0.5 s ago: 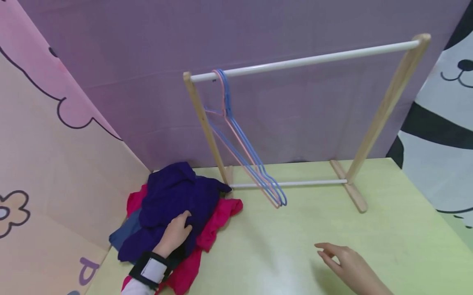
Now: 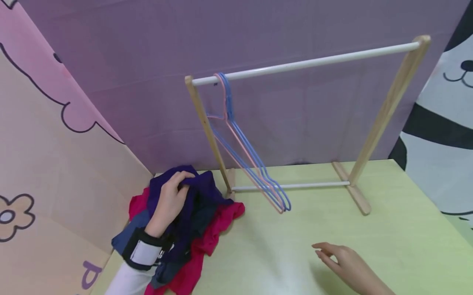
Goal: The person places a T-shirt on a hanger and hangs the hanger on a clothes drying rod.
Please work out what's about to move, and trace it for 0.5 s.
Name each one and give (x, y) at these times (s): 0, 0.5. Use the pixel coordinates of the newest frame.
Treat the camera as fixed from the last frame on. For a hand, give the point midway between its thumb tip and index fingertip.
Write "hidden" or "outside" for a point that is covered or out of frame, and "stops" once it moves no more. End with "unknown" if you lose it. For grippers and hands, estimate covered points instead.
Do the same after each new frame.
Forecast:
dark purple T-shirt: (185, 205) (221, 203)
left hand: (193, 180) (230, 173)
right hand: (315, 250) (306, 241)

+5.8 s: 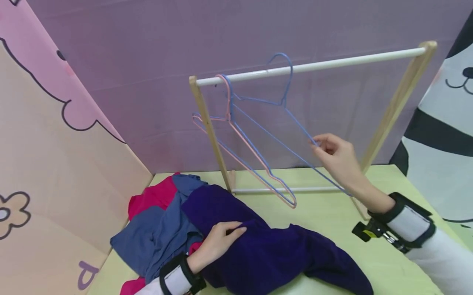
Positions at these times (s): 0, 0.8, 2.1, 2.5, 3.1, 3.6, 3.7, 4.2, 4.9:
dark purple T-shirt: hidden (271, 249) (271, 255) (269, 258) (269, 260) (265, 261) (265, 262) (262, 263) (264, 255)
blue wire hanger: hidden (350, 196) (350, 224) (332, 230) (302, 240) (270, 243) (267, 244) (260, 242) (255, 235)

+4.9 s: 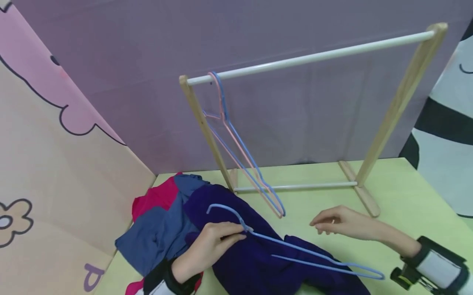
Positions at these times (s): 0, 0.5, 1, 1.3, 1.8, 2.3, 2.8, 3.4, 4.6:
dark purple T-shirt: (262, 258) (261, 256) (255, 253) (260, 253) (269, 255) (269, 261) (269, 265) (286, 256) (367, 242)
blue wire hanger: (253, 238) (248, 233) (240, 226) (236, 224) (236, 229) (252, 238) (266, 245) (309, 250) (375, 187)
left hand: (246, 235) (244, 232) (235, 224) (230, 225) (233, 230) (249, 238) (264, 245) (265, 251) (262, 247)
right hand: (314, 226) (288, 246) unknown

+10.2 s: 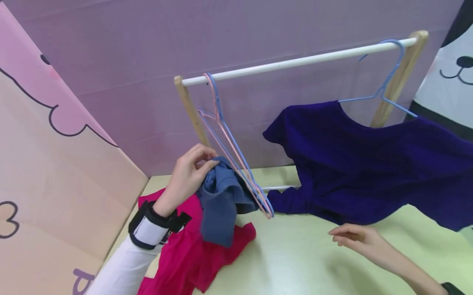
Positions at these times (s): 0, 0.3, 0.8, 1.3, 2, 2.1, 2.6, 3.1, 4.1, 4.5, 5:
slate blue T-shirt: (223, 197) (236, 198) (252, 222) (276, 216) (275, 229) (276, 229) (280, 230) (284, 226) (278, 241) (273, 246) (276, 250)
left hand: (219, 161) (238, 158) (249, 195) (245, 201) (240, 216) (240, 222) (260, 225) (247, 209) (237, 238) (236, 230) (243, 238)
right hand: (334, 236) (304, 229) (286, 217) (330, 186) (319, 206) (319, 206) (321, 217) (342, 206) (346, 229) (315, 215) (262, 171)

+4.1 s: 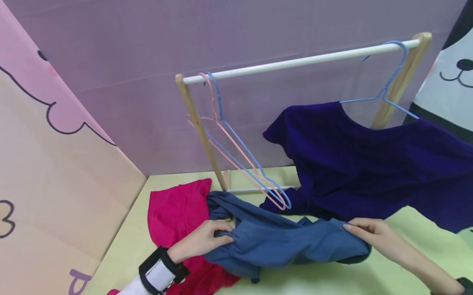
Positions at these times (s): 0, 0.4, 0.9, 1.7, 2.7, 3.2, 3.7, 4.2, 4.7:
slate blue T-shirt: (279, 242) (274, 247) (277, 251) (276, 250) (274, 248) (272, 247) (272, 247) (274, 249) (276, 254)
blue wire hanger: (236, 147) (236, 147) (235, 147) (235, 147) (292, 139) (345, 190) (364, 214) (362, 227) (349, 229)
left hand: (237, 239) (237, 231) (244, 239) (246, 241) (237, 226) (230, 218) (229, 219) (231, 228) (234, 240)
right hand: (347, 230) (317, 216) (264, 171) (249, 154) (325, 155) (387, 199) (408, 220) (399, 227) (382, 225)

